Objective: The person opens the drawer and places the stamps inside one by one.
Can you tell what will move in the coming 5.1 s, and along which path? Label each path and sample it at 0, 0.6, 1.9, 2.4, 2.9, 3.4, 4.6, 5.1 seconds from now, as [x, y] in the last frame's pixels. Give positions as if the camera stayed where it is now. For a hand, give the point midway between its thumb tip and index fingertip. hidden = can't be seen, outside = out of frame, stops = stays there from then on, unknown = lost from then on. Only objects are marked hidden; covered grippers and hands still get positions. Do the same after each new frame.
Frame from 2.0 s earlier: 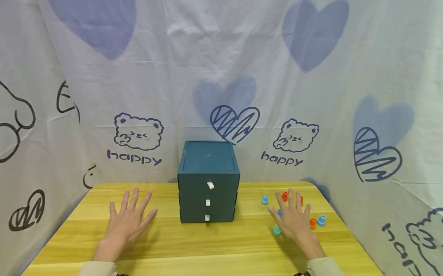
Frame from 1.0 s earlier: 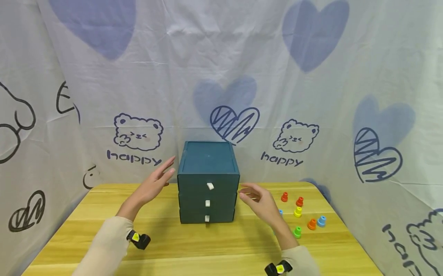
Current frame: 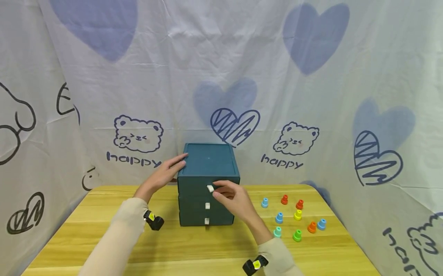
dark teal drawer: [208, 186] [208, 187] [208, 187] [208, 187] [209, 189] [209, 193] [208, 197] [209, 199]
right hand: [212, 186] [208, 186] [208, 187] [208, 188] [208, 190] [208, 196] [208, 203] [208, 208]

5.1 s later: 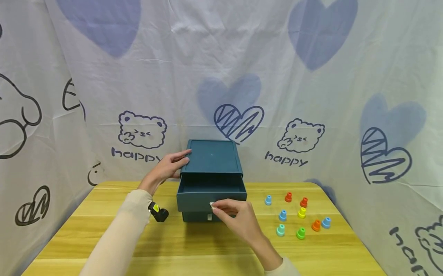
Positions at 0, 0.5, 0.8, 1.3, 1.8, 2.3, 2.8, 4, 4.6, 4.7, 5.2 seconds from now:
right hand: [211, 204] [211, 208] [211, 211] [211, 218] [211, 221] [212, 224] [247, 212] [272, 211] stops

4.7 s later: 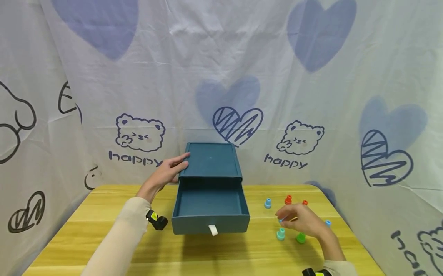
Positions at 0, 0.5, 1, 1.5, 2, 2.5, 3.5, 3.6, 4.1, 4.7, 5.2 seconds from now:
mint turquoise stamp: [281, 234] [281, 234] [281, 234] [280, 235] [281, 235] [280, 235] [279, 235] [279, 235] [277, 230] [271, 218] [266, 202]
right hand: [273, 217] [272, 218] [273, 221] [272, 224] [273, 225] [272, 226] [274, 230] [274, 229] [273, 224] [265, 213] [260, 198]

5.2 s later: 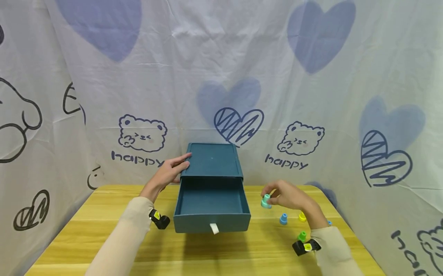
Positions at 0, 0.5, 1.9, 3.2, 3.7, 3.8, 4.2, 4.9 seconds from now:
mint turquoise stamp: [267, 202] [256, 184] [216, 181] [197, 194] [196, 200] stops
right hand: [261, 198] [252, 182] [213, 179] [194, 190] [195, 193] [196, 191] [203, 181] [243, 179]

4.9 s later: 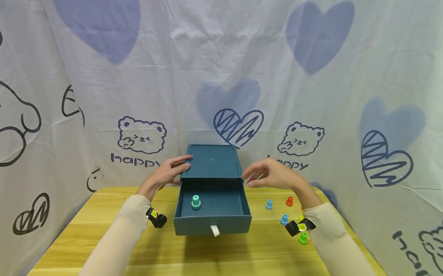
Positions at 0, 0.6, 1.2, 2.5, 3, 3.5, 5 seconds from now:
lime green stamp: [303, 238] [303, 238] [303, 238] [302, 238] [297, 234] [292, 222] [255, 186]
right hand: [243, 180] [271, 195] [287, 215] [296, 231] [291, 228] [285, 217] [251, 183]

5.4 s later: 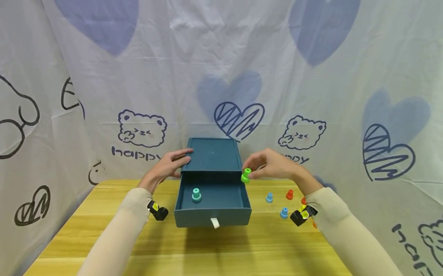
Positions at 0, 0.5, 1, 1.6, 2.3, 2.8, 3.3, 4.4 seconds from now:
lime green stamp: [246, 176] [236, 173] [223, 172] [212, 176] [205, 182] [206, 187] [206, 195] [206, 195]
right hand: [243, 173] [234, 171] [221, 170] [210, 174] [204, 178] [204, 183] [205, 180] [246, 177]

